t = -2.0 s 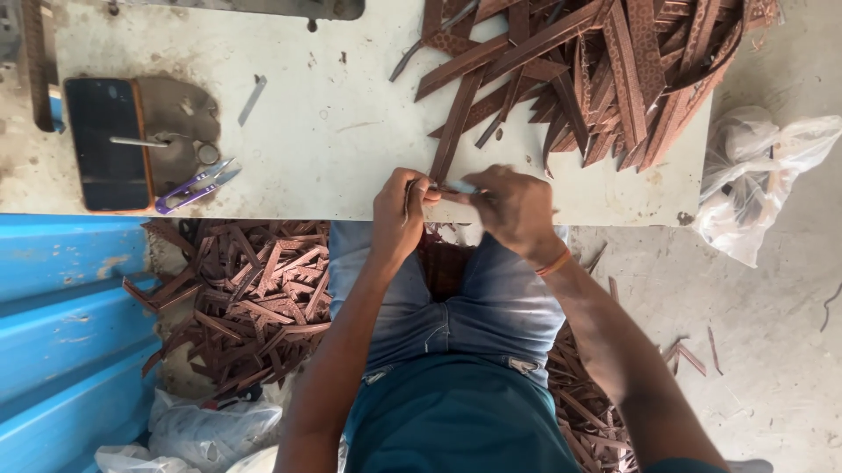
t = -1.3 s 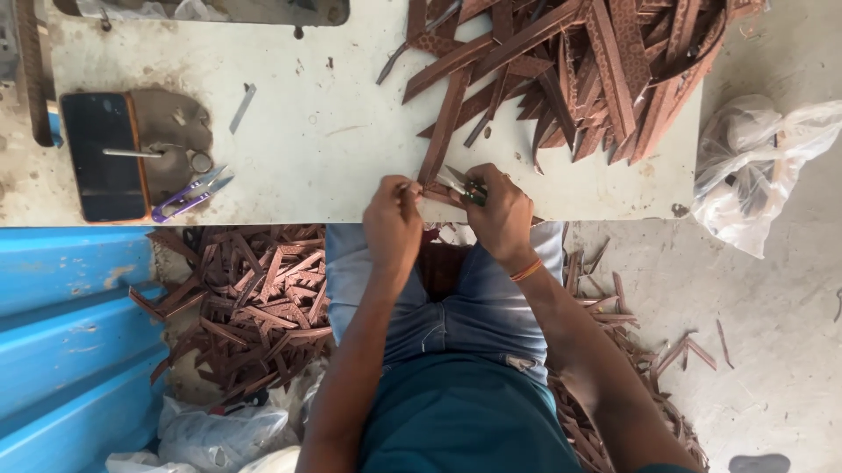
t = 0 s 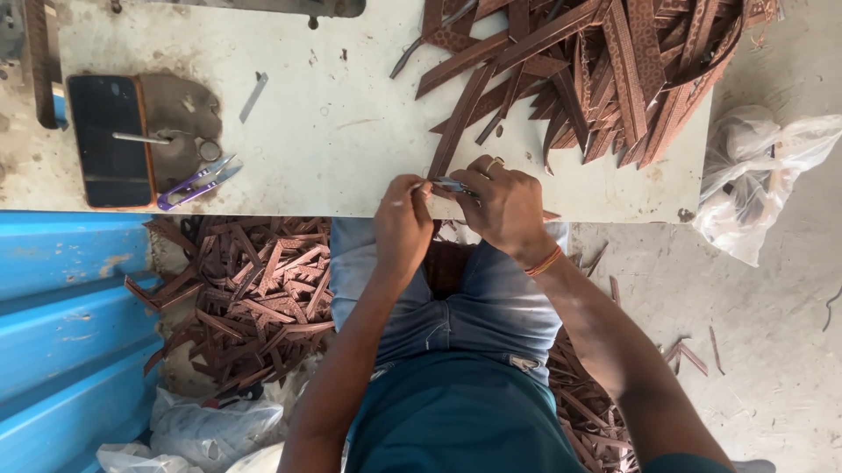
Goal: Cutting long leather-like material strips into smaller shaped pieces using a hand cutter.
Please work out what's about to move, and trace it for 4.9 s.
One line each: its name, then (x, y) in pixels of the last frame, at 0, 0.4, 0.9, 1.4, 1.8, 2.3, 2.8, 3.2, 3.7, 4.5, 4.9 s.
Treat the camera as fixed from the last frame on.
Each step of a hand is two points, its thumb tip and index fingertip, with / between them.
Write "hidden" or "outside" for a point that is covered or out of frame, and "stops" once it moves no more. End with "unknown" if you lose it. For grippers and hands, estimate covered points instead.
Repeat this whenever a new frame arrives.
green-handled thread snips: (455, 187) (454, 190) (456, 190) (458, 193) (450, 190) (447, 185) (451, 190) (479, 199) (476, 237) (447, 219) (606, 84)
brown V-shaped leather strap: (443, 155) (446, 157) (447, 157) (438, 158) (440, 155) (440, 154) (441, 156) (445, 158) (441, 203) (265, 322) (245, 276)
brown V-shaped leather strap: (608, 9) (608, 9) (608, 9) (608, 9) (608, 9) (608, 9) (608, 9) (608, 9) (608, 9) (608, 9) (603, 40)
left hand: (425, 186)/(424, 188) (426, 191)/(422, 187) (427, 190)/(423, 187) (419, 184)/(424, 189) (417, 182)/(421, 186) (417, 181)/(419, 184) (417, 183)/(420, 187) (414, 185)/(417, 184) (395, 215)/(400, 212) (458, 249)/(455, 243) (462, 250)/(459, 243)
right hand: (455, 191)/(459, 179) (454, 195)/(456, 180) (448, 195)/(457, 185) (455, 199)/(464, 188) (448, 195)/(454, 186) (441, 190)/(448, 181) (448, 196)/(452, 184) (456, 198)/(472, 180) (482, 235)/(469, 220) (445, 224)/(435, 196) (613, 82)/(630, 52)

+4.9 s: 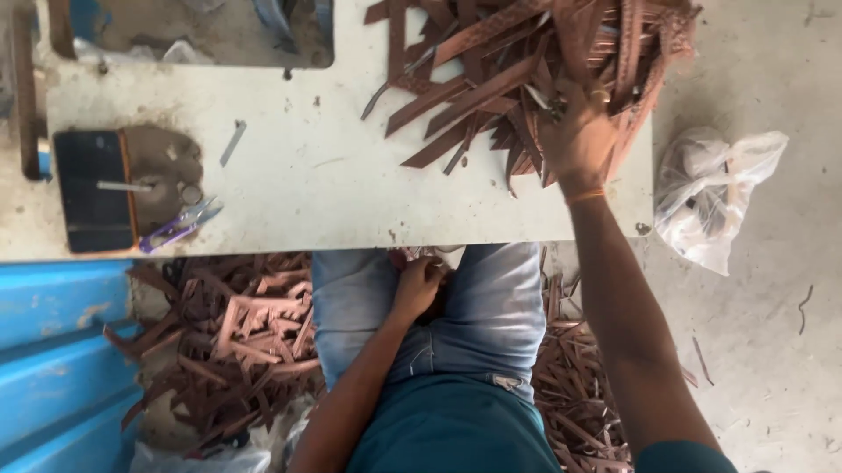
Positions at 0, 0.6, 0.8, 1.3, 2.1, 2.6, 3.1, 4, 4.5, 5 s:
green-handled thread snips: (553, 105) (518, 178) (479, 179) (422, 198) (436, 191) (445, 191) (443, 204) (454, 206) (432, 201) (427, 200)
brown V-shaped leather strap: (543, 68) (445, 150) (392, 168) (388, 195) (390, 199) (390, 203) (403, 192) (415, 174) stops
left hand: (443, 268)/(440, 261) (448, 222)/(446, 204) (413, 213)/(417, 211) (410, 230)/(413, 230) (414, 237)/(421, 225) (419, 226)/(421, 230) (413, 214)/(388, 194) (406, 199)/(405, 199) stops
right hand: (558, 103)/(568, 77) (501, 151)/(498, 137) (456, 171)/(457, 154) (404, 201)/(407, 190) (419, 210)/(412, 208) (430, 192)/(428, 184) (431, 200)/(422, 191) (435, 213)/(440, 186) (438, 207)/(434, 194) (437, 201)/(432, 199)

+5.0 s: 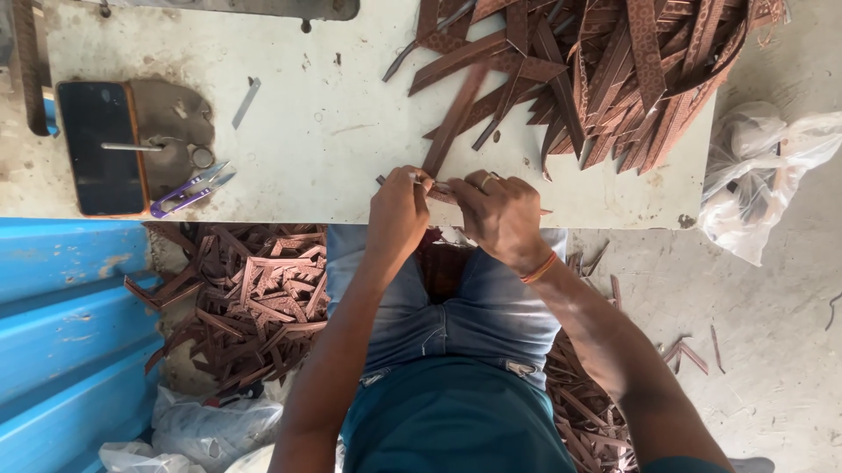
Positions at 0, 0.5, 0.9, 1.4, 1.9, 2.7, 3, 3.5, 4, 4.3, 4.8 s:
green-handled thread snips: (447, 188) (468, 199) (478, 190) (440, 189) (441, 193) (438, 190) (443, 192) (456, 190) (442, 193) (449, 198) (464, 189)
right hand: (457, 189)/(453, 187) (447, 200)/(467, 176) (459, 194)/(467, 168) (450, 186)/(451, 186) (449, 192)/(446, 184) (444, 191)/(447, 191) (450, 195)/(449, 192) (455, 192)/(457, 185) (447, 195)/(450, 194) (454, 200)/(455, 196) (461, 195)/(462, 188)

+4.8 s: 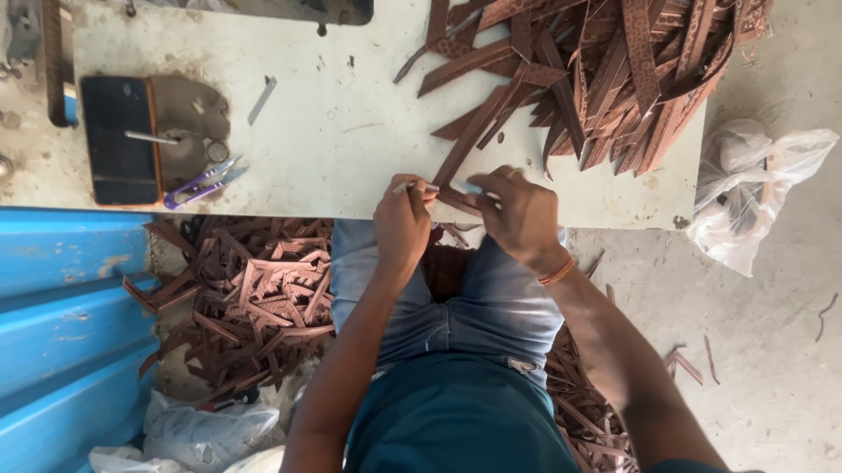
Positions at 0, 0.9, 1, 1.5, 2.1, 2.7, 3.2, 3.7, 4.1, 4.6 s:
green-handled thread snips: (472, 191) (465, 201) (462, 200) (465, 196) (461, 191) (474, 193) (463, 198) (444, 190) (445, 191) (449, 196)
left hand: (419, 183)/(424, 188) (428, 186)/(422, 177) (427, 184)/(424, 179) (419, 185)/(423, 182) (418, 185)/(420, 182) (418, 183)/(420, 182) (401, 176)/(405, 177) stops
right hand: (470, 197)/(470, 190) (463, 207)/(468, 188) (459, 208)/(463, 191) (461, 204)/(464, 185) (459, 198)/(463, 184) (462, 196)/(466, 188) (450, 206)/(467, 186) (443, 197)/(448, 185) stops

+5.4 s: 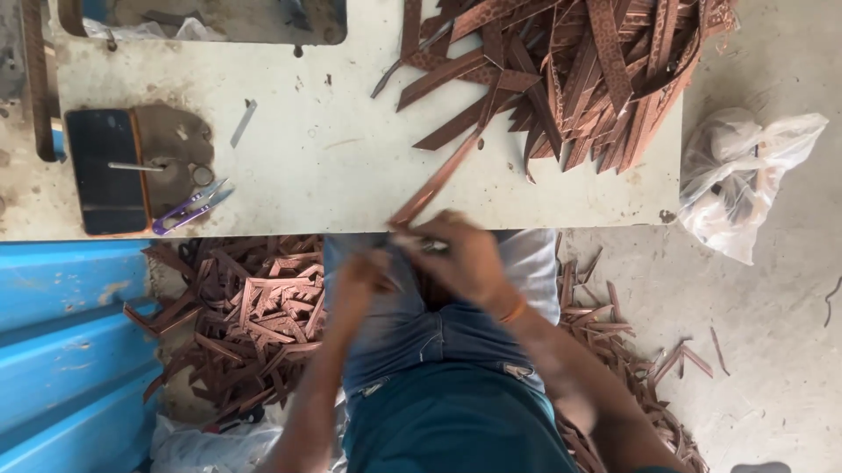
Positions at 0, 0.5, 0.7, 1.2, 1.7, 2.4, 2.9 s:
green-handled thread snips: (429, 244) (507, 138) (583, 52) (480, 189) (466, 175) (446, 204) (447, 214)
brown patterned V-shaped leather strap: (609, 47) (609, 47) (593, 3) (432, 140) (417, 169) (429, 172) (426, 177)
left hand: (375, 253)/(379, 252) (447, 254)/(450, 248) (454, 258)/(451, 253) (455, 261)/(454, 255) (422, 202)/(415, 188) (413, 199)/(414, 194) (412, 199)/(414, 197)
right hand: (412, 253)/(413, 234) (493, 130)/(496, 121) (578, 39)/(596, 29) (495, 178)/(491, 167) (446, 170)/(461, 169) (431, 210)/(447, 189) (445, 218)/(447, 199)

